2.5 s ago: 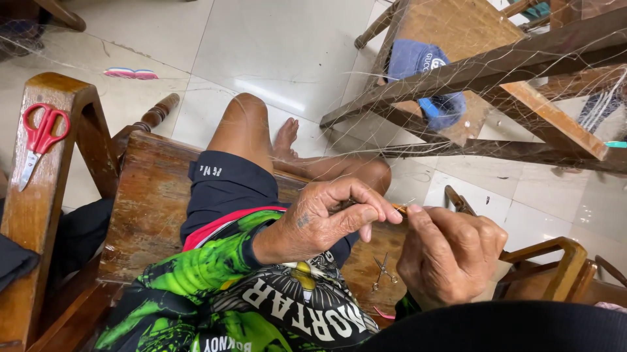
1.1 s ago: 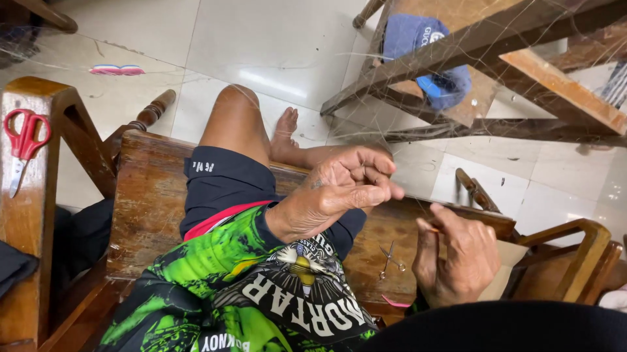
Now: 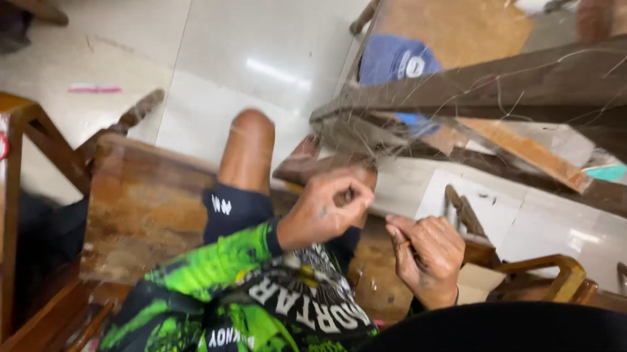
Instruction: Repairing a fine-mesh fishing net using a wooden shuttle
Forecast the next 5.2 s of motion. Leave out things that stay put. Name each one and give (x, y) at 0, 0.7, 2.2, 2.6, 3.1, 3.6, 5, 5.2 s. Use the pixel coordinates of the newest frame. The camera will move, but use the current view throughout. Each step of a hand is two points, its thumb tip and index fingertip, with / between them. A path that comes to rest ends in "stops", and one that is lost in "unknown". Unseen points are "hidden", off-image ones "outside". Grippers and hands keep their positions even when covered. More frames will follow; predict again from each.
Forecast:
orange wooden netting shuttle: hidden (413, 277) (434, 244) (436, 257) (435, 257) (431, 251) (411, 267) (412, 259)
fine-mesh fishing net: (460, 122) (429, 170) (427, 136) (426, 152) (433, 159) (425, 155) (419, 144) (421, 142)
left hand: (368, 190)/(369, 194) (346, 250)/(344, 254) (368, 252)/(370, 249) (369, 260)/(370, 261) (354, 274)/(361, 270) (350, 267)/(351, 265) (343, 219)/(349, 220) (340, 213)/(343, 217)
right hand: (391, 218)/(390, 214) (387, 250)/(388, 250) (404, 236)/(394, 211) (396, 248)/(391, 233) (399, 247)/(397, 240) (399, 240)/(397, 232) (381, 241)/(383, 237) (385, 230)/(387, 227)

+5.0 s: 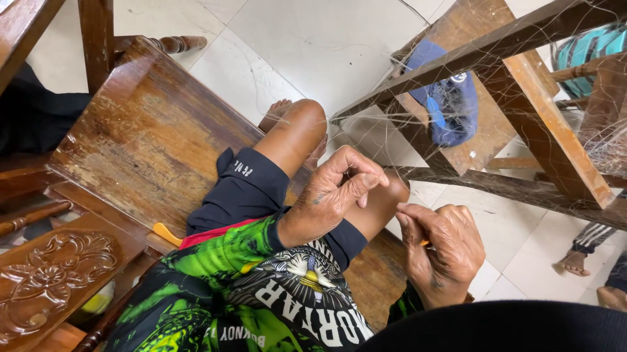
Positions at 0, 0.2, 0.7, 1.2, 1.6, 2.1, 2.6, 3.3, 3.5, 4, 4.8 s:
orange wooden netting shuttle: (424, 242) (428, 234) (451, 241) (447, 228) (446, 235) (416, 268) (424, 262) hidden hidden hidden hidden
fine-mesh fishing net: (470, 122) (473, 121) (499, 127) (500, 125) (500, 124) (504, 126) (512, 129) (491, 124) (489, 125) (495, 133) (500, 123)
left hand: (375, 177)/(378, 183) (373, 172)/(372, 180) (417, 207)/(421, 203) (393, 178)/(392, 184) (381, 168)/(382, 172) (375, 191)/(377, 191) (376, 202)/(378, 205) (381, 203)/(381, 207) (385, 202)/(386, 209) (380, 216)/(385, 220) (384, 207)/(376, 203)
right hand: (402, 211)/(404, 209) (409, 201)/(411, 200) (438, 206)/(441, 206) (437, 196)/(435, 196) (434, 201)/(439, 201) (422, 229)/(411, 230) (415, 233)/(404, 226) (400, 292)/(417, 312) (400, 317)/(414, 316) (426, 272)/(416, 265) (423, 281)/(423, 243)

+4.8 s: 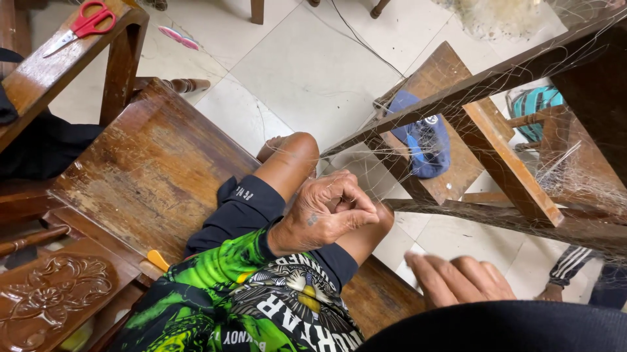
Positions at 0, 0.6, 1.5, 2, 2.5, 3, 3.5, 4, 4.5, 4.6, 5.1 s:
orange wooden netting shuttle: hidden hidden (443, 281) (420, 261) (403, 247) (402, 256) (406, 254) (410, 251) (412, 243) (411, 242) (406, 242)
fine-mesh fishing net: (462, 149) (458, 150) (449, 146) (445, 146) (444, 144) (437, 144) stops
left hand: (377, 218)/(371, 214) (367, 221)/(366, 224) (366, 203)/(364, 205) (360, 195)/(359, 201) (362, 195)/(361, 200) (356, 201)/(357, 206) (360, 207)/(359, 209) (366, 216)/(364, 220) (366, 222)/(365, 202) (367, 220)/(366, 202) (363, 218)/(372, 210)
right hand: (412, 287)/(410, 253) (394, 208)/(396, 211) (441, 279)/(428, 270) unknown

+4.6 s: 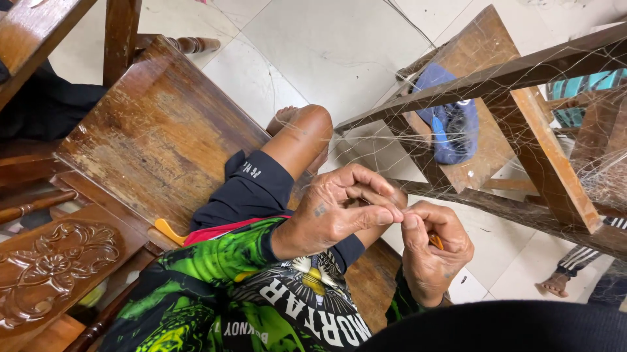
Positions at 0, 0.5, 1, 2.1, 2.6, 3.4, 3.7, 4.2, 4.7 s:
orange wooden netting shuttle: (436, 242) (430, 240) (429, 234) (483, 232) (486, 223) (498, 273) (500, 273) (498, 271) (494, 256)
fine-mesh fishing net: (482, 137) (484, 139) (486, 139) (533, 140) (527, 132) (526, 159) (533, 160) (515, 151) (515, 154)
left hand: (392, 218)/(392, 196) (387, 214)/(397, 206) (393, 210)/(399, 196) (433, 179)/(432, 186) (440, 188)/(437, 197) (442, 232)/(441, 219) (442, 234)/(443, 219) (441, 232)/(438, 217) (441, 239)/(438, 219)
right hand: (409, 215)/(409, 217) (407, 217)/(407, 219) (407, 210)/(406, 211) (464, 203)/(460, 210) (468, 203)/(466, 211) (471, 242)/(471, 239) (472, 242)/(472, 238) (469, 239)/(468, 237) (461, 236)/(459, 232)

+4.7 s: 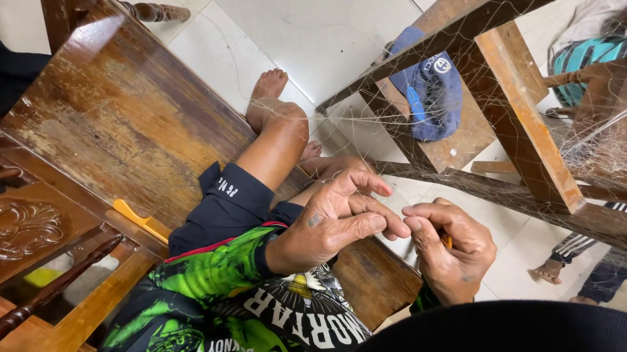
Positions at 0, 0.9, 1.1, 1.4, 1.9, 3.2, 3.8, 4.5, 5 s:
orange wooden netting shuttle: (447, 241) (444, 235) (452, 242) (453, 260) (448, 270) hidden (442, 201) (413, 238) (420, 211)
fine-mesh fishing net: (470, 119) (467, 114) (470, 117) (479, 118) (485, 121) (472, 119) (470, 118) (478, 116) (481, 117)
left hand: (383, 220)/(385, 198) (392, 217)/(395, 218) (389, 225)/(393, 232) (398, 225)/(402, 233) (414, 224)/(417, 227) (394, 204)/(388, 212) (396, 221)/(389, 228) (398, 228)/(396, 233) (391, 225)/(385, 229)
right hand: (412, 217)/(412, 213) (412, 212)/(411, 214) (420, 219)/(418, 217) (423, 230)/(424, 225) (424, 230)/(427, 231) (419, 302)/(439, 298) (447, 201)/(459, 189) (402, 249)/(425, 237) (413, 246)/(431, 247)

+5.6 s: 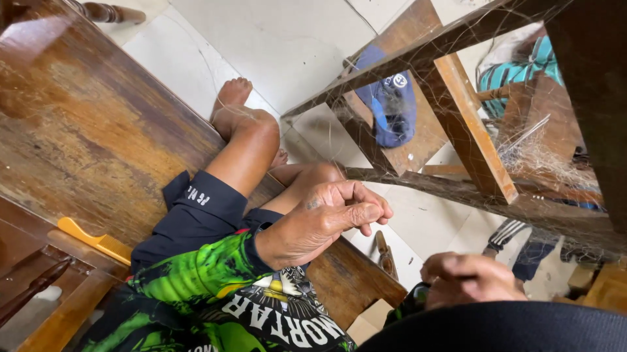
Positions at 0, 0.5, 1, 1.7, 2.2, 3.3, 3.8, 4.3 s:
orange wooden netting shuttle: hidden hidden hidden hidden (417, 185) (405, 198) (380, 190) hidden
fine-mesh fishing net: (431, 125) (435, 126) (446, 124) (456, 118) (451, 113) (452, 118) (458, 120) (457, 119)
left hand: (378, 210)/(383, 214) (371, 215)/(368, 217) (362, 211)/(359, 217) (359, 204)/(350, 209) (355, 209)/(344, 215) (350, 190)/(352, 197) (344, 186)/(351, 194) (347, 170)/(355, 179)
right hand: (473, 288)/(459, 278) (384, 232)/(387, 235) (370, 241)/(371, 241) (442, 210)/(433, 185) (388, 183)/(381, 184) (411, 196)/(406, 190) (395, 198)/(389, 185) (359, 198)/(373, 195)

